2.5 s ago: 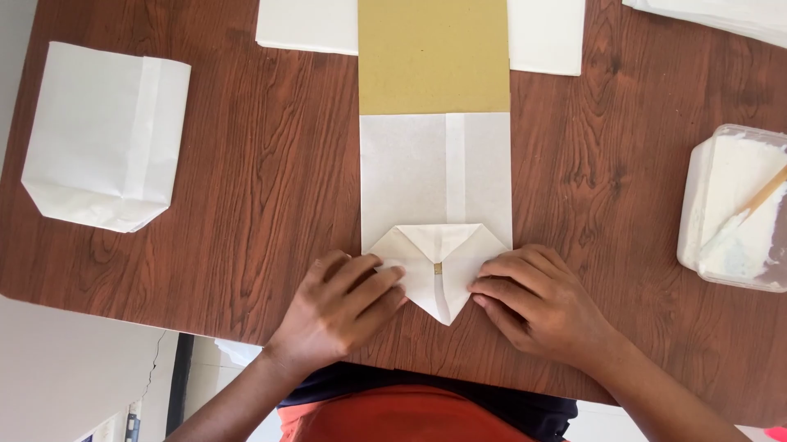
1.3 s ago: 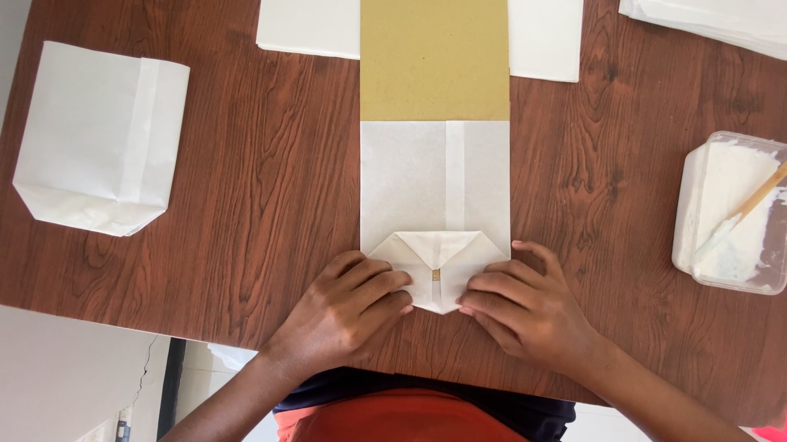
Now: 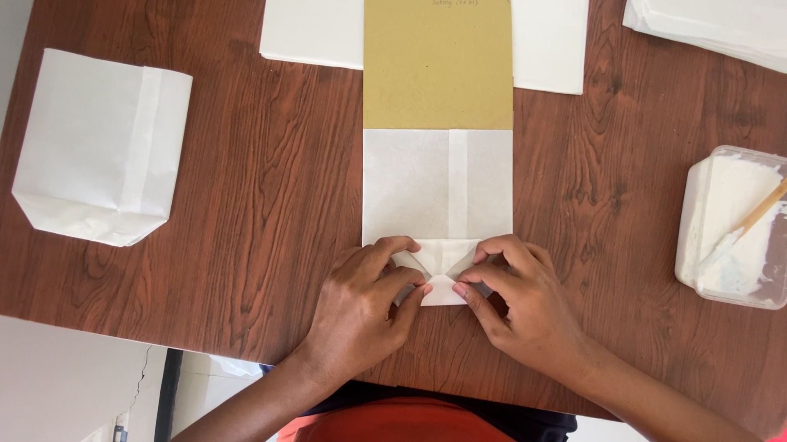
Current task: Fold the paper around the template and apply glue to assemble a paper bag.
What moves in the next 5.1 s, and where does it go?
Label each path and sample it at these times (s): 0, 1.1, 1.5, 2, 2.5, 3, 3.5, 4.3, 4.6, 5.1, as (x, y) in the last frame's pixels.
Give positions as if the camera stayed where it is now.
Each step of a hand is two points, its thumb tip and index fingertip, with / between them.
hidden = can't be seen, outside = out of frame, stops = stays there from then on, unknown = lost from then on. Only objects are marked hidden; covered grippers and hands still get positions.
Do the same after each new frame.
yellow cardboard template: (438, 114) (438, 114) (438, 114) (438, 114) (438, 114) (438, 114) (438, 114) (444, 111) (444, 114) (457, 118)
left hand: (421, 282)/(418, 283) (432, 264)/(419, 273) (425, 267)/(416, 276) (425, 268)/(415, 271) (429, 262)/(415, 241) (428, 265)/(415, 239) (428, 266)/(416, 238) (420, 298)/(431, 229) (422, 305)/(427, 276) (427, 326)/(425, 294)
right hand: (459, 290)/(463, 283) (448, 276)/(456, 274) (446, 274)/(454, 272) (443, 271)/(479, 265) (465, 281)/(484, 251) (463, 293)/(485, 245) (461, 290)/(490, 230) (453, 273)/(463, 228) (456, 313)/(464, 289) (432, 356)/(452, 298)

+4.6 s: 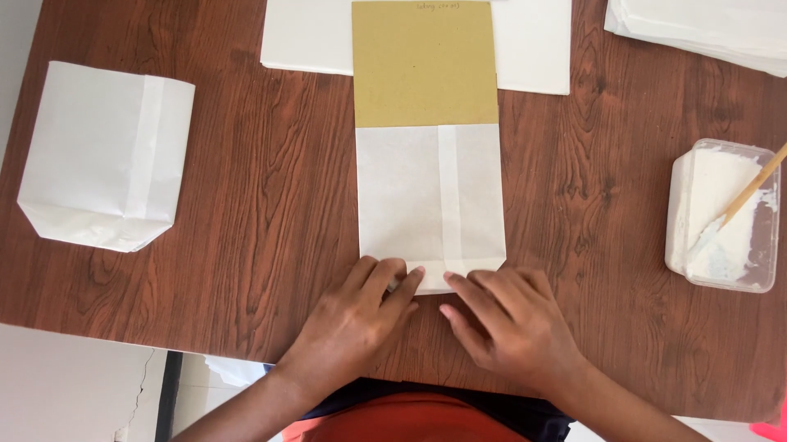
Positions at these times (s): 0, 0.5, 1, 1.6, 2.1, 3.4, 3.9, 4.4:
white folded paper bag: (430, 209) (437, 213) (430, 272) (447, 284) (378, 295) (396, 268) (141, 228) (143, 234)
yellow cardboard template: (427, 113) (441, 118) (422, 171) (414, 175) (238, 205) (502, 230) stops
left hand: (413, 298)/(416, 270) (418, 319)/(415, 288) (420, 368)/(421, 362) (450, 404)/(452, 408) (193, 263)/(203, 233) (367, 423)/(364, 411) (47, 343)/(100, 347) (140, 281)/(129, 298)
right hand: (445, 304)/(452, 281) (424, 349)/(442, 291) (497, 384)/(489, 407) (463, 349)/(439, 344) (454, 379)/(476, 403) (431, 367)/(427, 366) (370, 353)/(362, 358) (542, 277)/(539, 254)

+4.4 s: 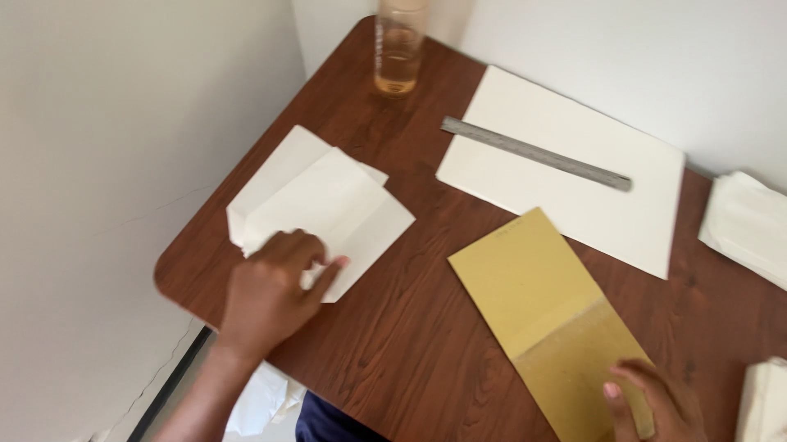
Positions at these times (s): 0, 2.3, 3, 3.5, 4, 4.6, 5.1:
white folded paper bag: (327, 223) (317, 189) stops
yellow cardboard template: (563, 334) (526, 328) (620, 339) (743, 362) outside (666, 330) (574, 273)
white paper sheet: (563, 172) (561, 147) (576, 149) (515, 229) (516, 298) (509, 309) (494, 300)
left hand: (341, 254)/(323, 264) (463, 143)/(441, 90) (469, 109)/(450, 117) (393, 233)/(379, 258) (413, 296)/(372, 260) (484, 374)/(485, 326) (488, 376)/(483, 319)
right hand: (608, 389)/(606, 367) (610, 398)/(619, 372) (648, 416)/(671, 403) outside outside (699, 438)/(728, 401) (562, 404)/(578, 368)

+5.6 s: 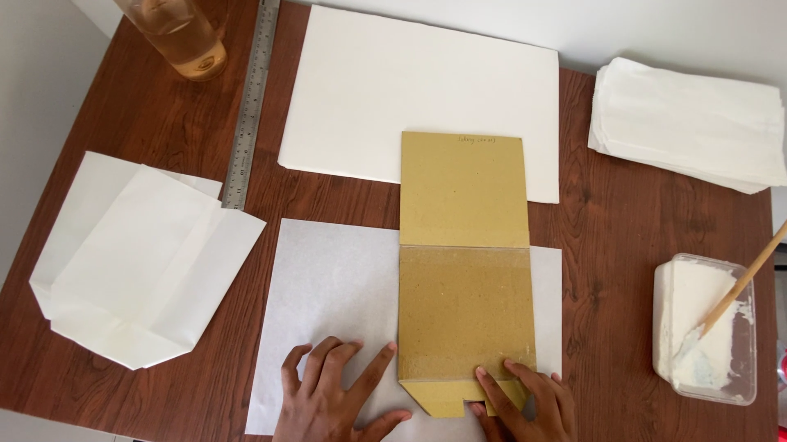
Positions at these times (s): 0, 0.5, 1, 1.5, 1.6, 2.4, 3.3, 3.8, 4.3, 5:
yellow cardboard template: (466, 270) (473, 267) (470, 264) (470, 264) (470, 264) (468, 262) (455, 214) stops
white paper sheet: (387, 329) (387, 329) (387, 329) (387, 329) (387, 329) (387, 329) (369, 335) (375, 333) (439, 352) (467, 347)
left hand: (412, 413)/(391, 344) (411, 417)/(388, 339) (411, 424)/(391, 339) (408, 422)/(397, 345) (409, 421)/(397, 345) (409, 417)/(396, 342) (324, 411)/(244, 403) (298, 415)/(221, 393) outside (458, 392)/(473, 325)
right hand: (482, 393)/(483, 374) (491, 407)/(498, 379) (495, 411)/(493, 379) (495, 409)/(494, 376) (496, 408)/(493, 377) (494, 405)/(490, 375) (484, 410)/(477, 371) (489, 415)/(484, 371) (520, 418)/(522, 358) (517, 415)/(500, 365)

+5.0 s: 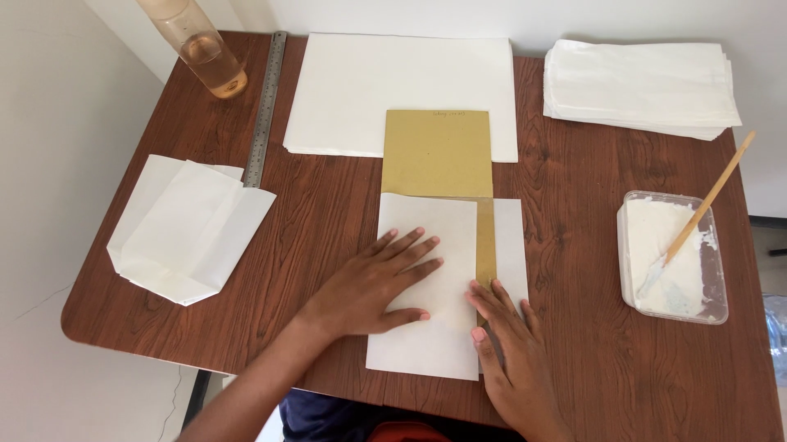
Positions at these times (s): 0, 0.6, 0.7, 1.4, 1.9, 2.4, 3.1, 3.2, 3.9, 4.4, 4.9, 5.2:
white paper sheet: (443, 289) (445, 279) (445, 279) (442, 271) (436, 267) (434, 268) (429, 268) (430, 268) (427, 253) (425, 250) (423, 250) (422, 257)
left hand: (429, 316)/(440, 261) (437, 315)/(452, 258) (437, 314)/(451, 257) (440, 295)/(465, 228) (434, 301)/(463, 226) (433, 303)/(463, 229) (430, 300)/(461, 225) (431, 300)/(462, 226) (431, 300)/(458, 223) (444, 285)/(463, 215) (443, 288)/(462, 210) (443, 261)/(457, 201)
right hand: (479, 330)/(466, 294) (474, 326)/(467, 290) (473, 325)/(465, 292) (472, 315)/(461, 283) (489, 331)/(483, 306) (448, 341)/(441, 313) (399, 385)/(356, 368) (397, 386)/(359, 375) (478, 258)/(472, 221) stops

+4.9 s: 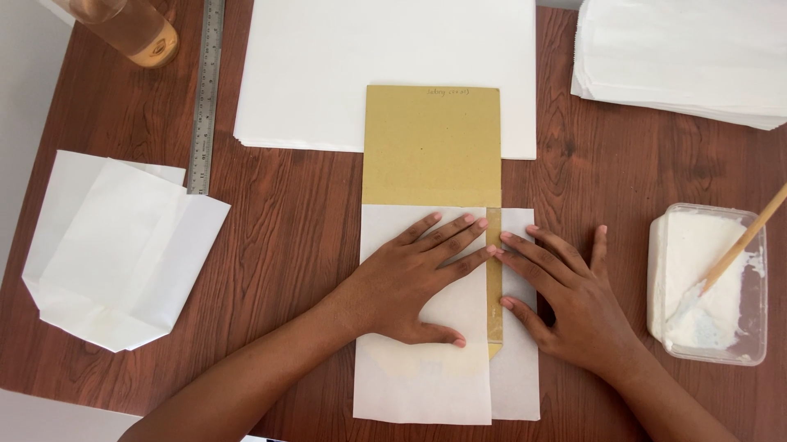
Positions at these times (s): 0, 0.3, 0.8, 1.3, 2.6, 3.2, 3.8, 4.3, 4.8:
white paper sheet: (446, 313) (446, 327) (449, 324) (429, 328) (488, 367) stops
left hand: (468, 347)/(491, 246) (467, 309)/(485, 233) (467, 300)/(481, 231) (457, 269)/(480, 223) (472, 296)/(469, 234) (475, 295)/(470, 237) (474, 297)/(480, 230) (473, 288)/(486, 219) (472, 291)/(476, 225)
right hand: (504, 298)/(496, 249) (505, 299)/(498, 254) (505, 298)/(497, 252) outside/(356, 376) (603, 335)/(601, 305) (609, 330)/(606, 306) (604, 333)/(607, 298) (603, 323)/(604, 289) (606, 322)/(603, 307)

